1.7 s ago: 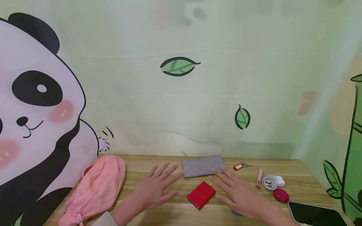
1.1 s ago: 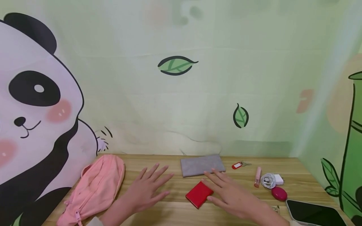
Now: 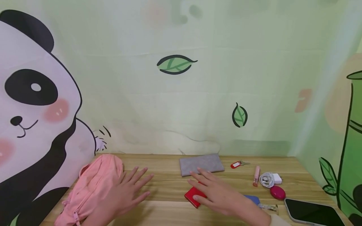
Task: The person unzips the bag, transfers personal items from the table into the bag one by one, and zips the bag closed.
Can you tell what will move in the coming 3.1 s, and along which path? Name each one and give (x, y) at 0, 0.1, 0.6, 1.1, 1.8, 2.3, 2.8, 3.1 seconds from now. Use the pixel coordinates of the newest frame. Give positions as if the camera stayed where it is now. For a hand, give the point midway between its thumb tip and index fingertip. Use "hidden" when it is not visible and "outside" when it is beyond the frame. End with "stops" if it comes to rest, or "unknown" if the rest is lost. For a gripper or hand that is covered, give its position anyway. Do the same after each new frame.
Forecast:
pink zippered waist bag: (92, 188) (92, 188) (92, 188) (93, 187) (97, 187) (98, 186) (104, 185) (114, 183)
left hand: (152, 177) (150, 177) (137, 175) (118, 178) (119, 182) (120, 185) (121, 191) (124, 190)
right hand: (188, 183) (187, 183) (184, 186) (181, 188) (176, 189) unknown

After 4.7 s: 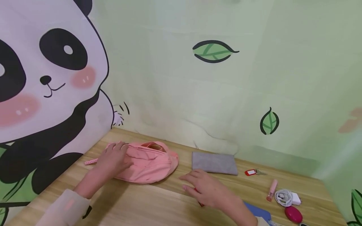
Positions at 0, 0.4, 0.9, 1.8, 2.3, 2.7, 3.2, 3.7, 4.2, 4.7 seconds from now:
pink zippered waist bag: (143, 163) (143, 162) (147, 165) (144, 180) (143, 184) (144, 184) stops
left hand: (133, 151) (131, 152) (134, 154) (142, 160) (146, 160) (151, 159) (153, 163) stops
right hand: (179, 177) (177, 177) (179, 174) (176, 168) (168, 165) (165, 158) (163, 151) (160, 150) (160, 150) unknown

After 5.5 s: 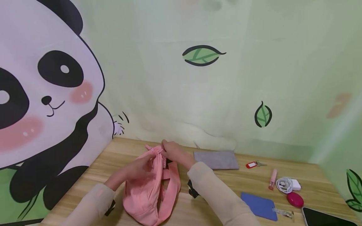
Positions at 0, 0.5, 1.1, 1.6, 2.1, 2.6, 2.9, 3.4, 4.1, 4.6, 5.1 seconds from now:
pink zippered waist bag: (150, 187) (152, 188) (153, 188) (153, 188) (153, 188) (156, 184) (156, 182) (155, 184) (156, 186) (158, 185) (158, 179)
left hand: (157, 160) (161, 161) (163, 160) (160, 160) (159, 159) (160, 147) (157, 145) (160, 159) (159, 171) (161, 163) (157, 155)
right hand: (162, 148) (165, 153) (170, 161) (172, 164) (168, 160) (171, 170) (170, 191) (168, 192) (166, 199) (165, 199) (166, 192)

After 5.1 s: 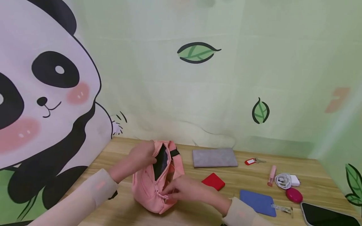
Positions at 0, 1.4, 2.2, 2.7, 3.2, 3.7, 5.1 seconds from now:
long gray wallet: (215, 158) (215, 158) (213, 158) (213, 158) (213, 158) (213, 158) (203, 157)
right hand: (164, 190) (189, 176) (210, 154) (209, 155) (209, 155) (209, 156) (207, 152)

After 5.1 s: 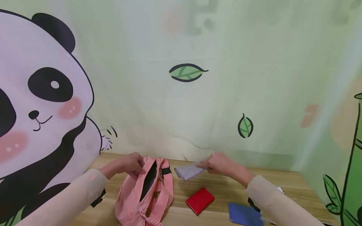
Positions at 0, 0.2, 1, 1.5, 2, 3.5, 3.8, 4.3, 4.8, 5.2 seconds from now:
long gray wallet: (193, 169) (189, 164) (176, 167) (168, 182) (172, 185) (161, 182) (162, 182) (159, 177) (159, 174) (156, 174)
right hand: (197, 165) (195, 160) (180, 163) (172, 172) (170, 172) (168, 170) (168, 174) (163, 168) (163, 163) (159, 163)

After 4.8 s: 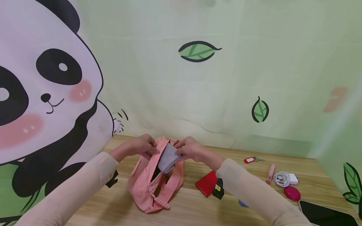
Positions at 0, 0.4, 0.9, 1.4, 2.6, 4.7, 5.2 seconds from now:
pink zippered waist bag: (154, 176) (155, 171) (159, 169) (165, 169) (162, 172) (158, 169) (158, 170)
left hand: (158, 149) (158, 147) (152, 166) (162, 162) (159, 165) (159, 147) (159, 147)
right hand: (172, 148) (168, 148) (171, 149) (167, 153) (180, 163) unknown

